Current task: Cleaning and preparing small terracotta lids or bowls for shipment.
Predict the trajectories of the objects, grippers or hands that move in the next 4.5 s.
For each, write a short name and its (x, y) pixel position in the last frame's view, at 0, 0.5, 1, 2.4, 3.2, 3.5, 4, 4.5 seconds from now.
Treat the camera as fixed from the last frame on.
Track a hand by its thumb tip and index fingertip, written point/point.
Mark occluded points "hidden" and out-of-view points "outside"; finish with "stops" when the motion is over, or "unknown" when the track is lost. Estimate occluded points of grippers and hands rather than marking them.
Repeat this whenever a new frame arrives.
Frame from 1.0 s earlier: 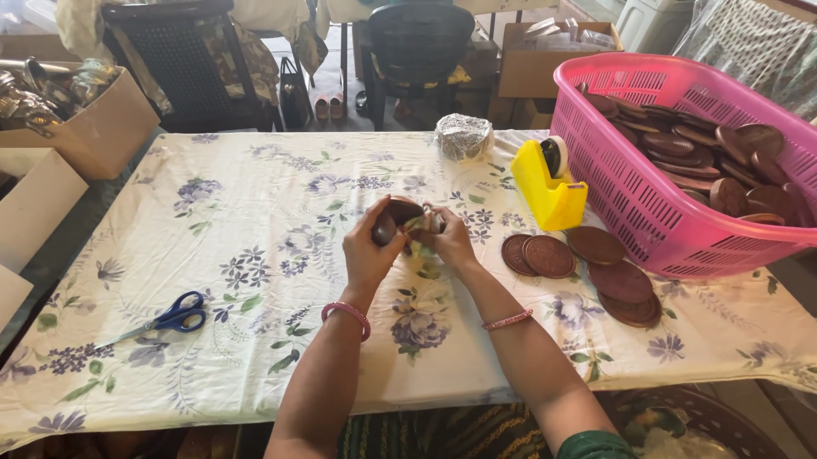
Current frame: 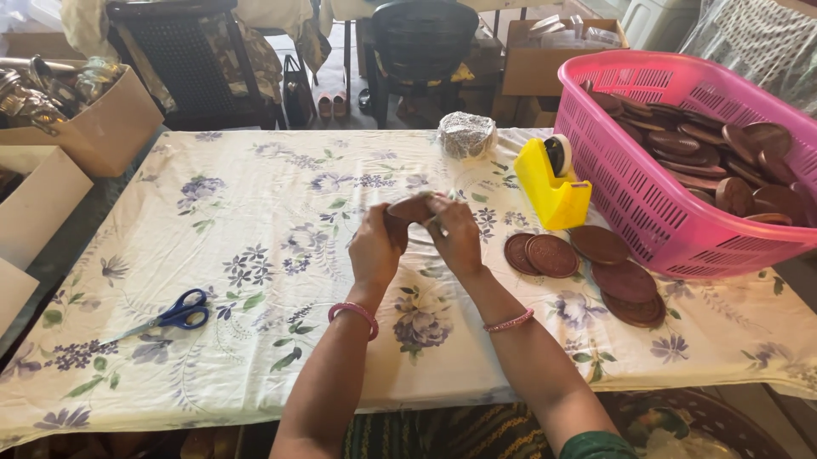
small patterned wiping cloth: (440, 217) hidden hidden hidden (410, 210) (401, 243) stops
left hand: (393, 228)/(386, 205) (401, 232)/(392, 209) (401, 238)/(394, 212) (411, 216)/(388, 206) (410, 215)/(383, 192) (405, 215)/(386, 193) stops
right hand: (424, 218)/(428, 202) (431, 224)/(428, 204) (430, 222)/(426, 196) (407, 235)/(416, 204) (400, 241)/(413, 207) (407, 235)/(402, 219) (406, 244)/(399, 225) (403, 246)/(407, 228)

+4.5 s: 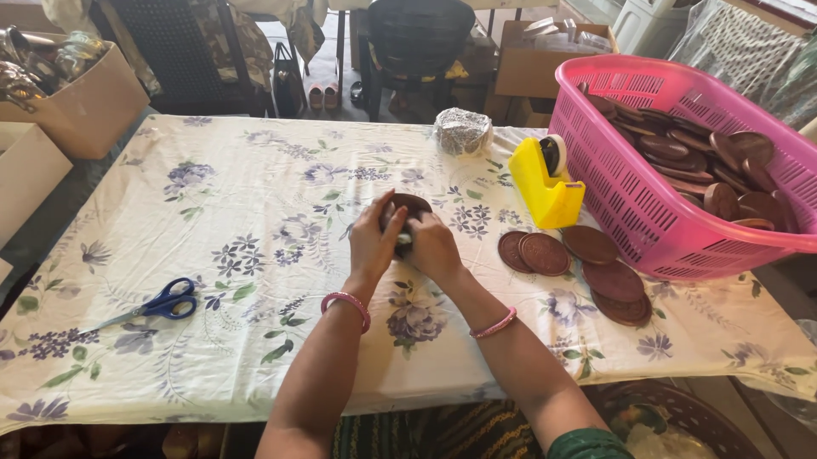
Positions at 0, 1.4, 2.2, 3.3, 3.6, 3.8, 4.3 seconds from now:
stack of brown terracotta lids: (406, 214) (402, 198) (382, 200) (383, 199) (397, 198) (382, 197) (403, 222)
small patterned wiping cloth: (403, 236) (410, 193) (391, 232) (417, 196) (406, 189) (390, 220) (430, 253)
left hand: (402, 209)/(390, 190) (372, 201)/(402, 189) (341, 195)/(361, 184) (347, 201)/(370, 187) (378, 202)/(392, 199) (341, 198)/(370, 194) (365, 196)/(378, 200)
right hand: (401, 244)/(405, 226) (391, 229)/(387, 201) (400, 241)/(388, 243) (401, 225)/(415, 188) (399, 230)/(402, 195) (390, 243)/(376, 227) (441, 197)/(421, 201)

